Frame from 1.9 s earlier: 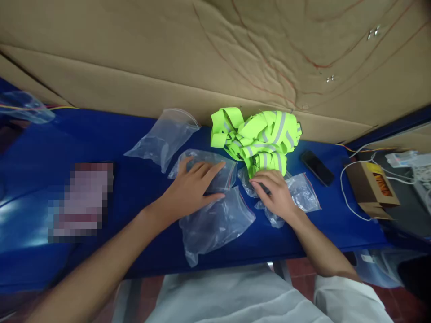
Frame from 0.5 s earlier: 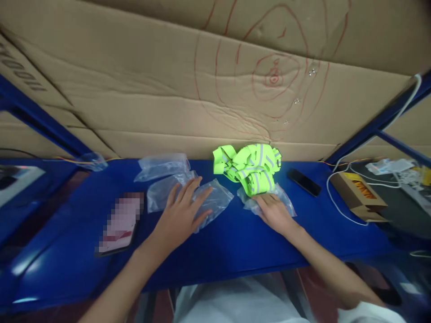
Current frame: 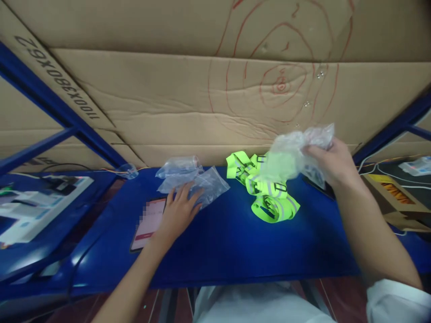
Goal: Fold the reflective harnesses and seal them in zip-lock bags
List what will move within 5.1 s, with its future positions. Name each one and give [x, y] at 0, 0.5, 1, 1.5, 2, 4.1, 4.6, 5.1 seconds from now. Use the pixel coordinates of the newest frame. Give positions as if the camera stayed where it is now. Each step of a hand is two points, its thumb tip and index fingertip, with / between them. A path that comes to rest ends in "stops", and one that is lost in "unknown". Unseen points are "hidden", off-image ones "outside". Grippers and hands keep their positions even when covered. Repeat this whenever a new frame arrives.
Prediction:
neon reflective harness: [275, 208] [275, 208] [283, 214] [273, 200] [255, 199] [266, 222] [263, 198] [264, 194]
neon reflective harness: [266, 186] [266, 186] [266, 186] [276, 189] [270, 190] stops
bunch of clear zip-lock bags: [296, 151] [182, 179] [187, 177] stops
clear zip-lock bag: [209, 186] [215, 211] [222, 196] [215, 194] stops
left hand: [199, 201]/[203, 189] [206, 223]/[211, 214] [227, 223]/[228, 227] [261, 234]/[246, 191] [249, 210]/[242, 197] [253, 226]/[254, 201] [251, 221]/[252, 213] [250, 214]/[241, 191]
right hand: [300, 147]/[304, 142] [192, 196]/[186, 164] [285, 228]/[285, 201] [281, 193]/[264, 193] [258, 196]/[245, 203] [287, 217]/[282, 226] unknown

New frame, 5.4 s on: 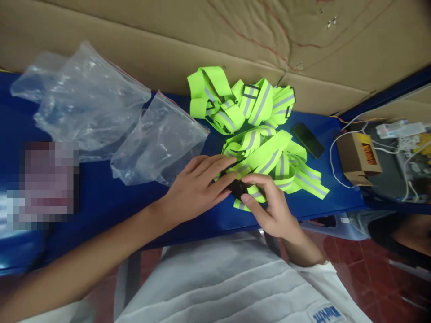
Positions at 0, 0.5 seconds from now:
left hand: [227, 187]/[236, 176] [233, 189]/[230, 183]

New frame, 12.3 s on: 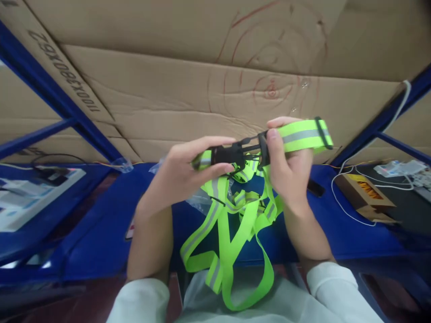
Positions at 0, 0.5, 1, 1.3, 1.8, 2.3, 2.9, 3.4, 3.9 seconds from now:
neon reflective harness: [236, 211] [234, 192] [233, 198] [231, 195] [242, 192] [239, 188] [234, 195] [233, 191] [239, 186]
left hand: [238, 171]/[238, 145] [238, 154]/[237, 129] [242, 158]/[243, 136] [228, 146]/[228, 126] [238, 154]/[238, 125] [241, 140]/[244, 145] [246, 147]/[247, 143] [250, 159]/[248, 148] [261, 173]/[259, 161]
right hand: [275, 130]/[268, 126] [265, 129]/[259, 129] [253, 139]/[242, 137] [271, 167]/[266, 159] [249, 152]/[247, 149] [257, 136]/[250, 144] [244, 138]/[238, 144] [243, 155]/[236, 139] [256, 136]/[256, 149]

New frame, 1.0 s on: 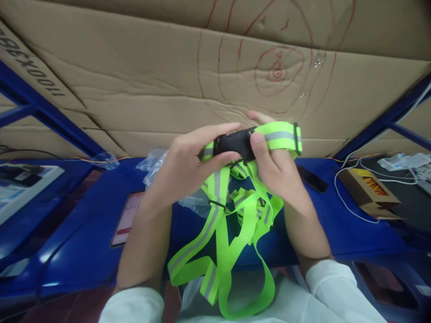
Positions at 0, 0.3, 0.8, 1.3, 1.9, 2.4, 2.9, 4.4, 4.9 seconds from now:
neon reflective harness: [232, 211] [229, 209] [243, 203] [239, 194] [232, 200] [231, 196] [239, 190] [230, 203] [237, 193]
left hand: [244, 158]/[244, 129] [224, 144]/[224, 115] [239, 156]/[238, 113] [242, 134]/[245, 139] [248, 143]/[248, 136] [253, 157]/[250, 143] [266, 175]/[262, 158] [258, 191]/[258, 191] [261, 175]/[265, 172]
right hand: [259, 134]/[243, 130] [284, 173]/[276, 161] [253, 152]/[249, 146] [264, 128]/[253, 139] [245, 131]/[238, 138] [245, 154]/[235, 131] [262, 129]/[260, 144] [236, 178]/[234, 159] [244, 156]/[242, 145]

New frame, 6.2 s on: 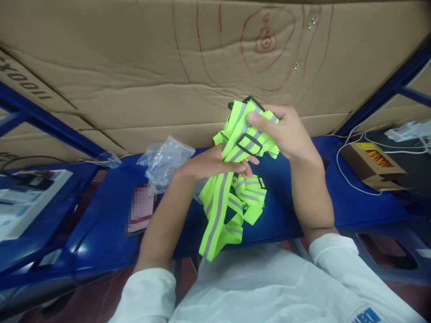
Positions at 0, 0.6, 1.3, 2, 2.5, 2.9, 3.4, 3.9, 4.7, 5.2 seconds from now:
neon reflective harness: [232, 161] [223, 169] [232, 163] [230, 155] [231, 147] [228, 159] [221, 160] [227, 157] [249, 136] [251, 131]
left hand: [250, 171]/[253, 169] [249, 158]/[246, 169] [247, 155]/[250, 149] [250, 156]/[251, 149] [249, 157]/[252, 155] [246, 169]/[249, 169] [238, 158]/[237, 158] [245, 153]/[247, 146] [253, 161]/[253, 140] [258, 163]/[263, 149]
right hand: [246, 114]/[242, 125] [229, 141]/[219, 126] [233, 149]/[227, 112] [228, 122]/[229, 113] [239, 114]/[233, 105] [227, 167]/[216, 122] [221, 154]/[211, 129] [222, 138]/[226, 135] [256, 103]/[249, 120] [257, 97]/[261, 122]

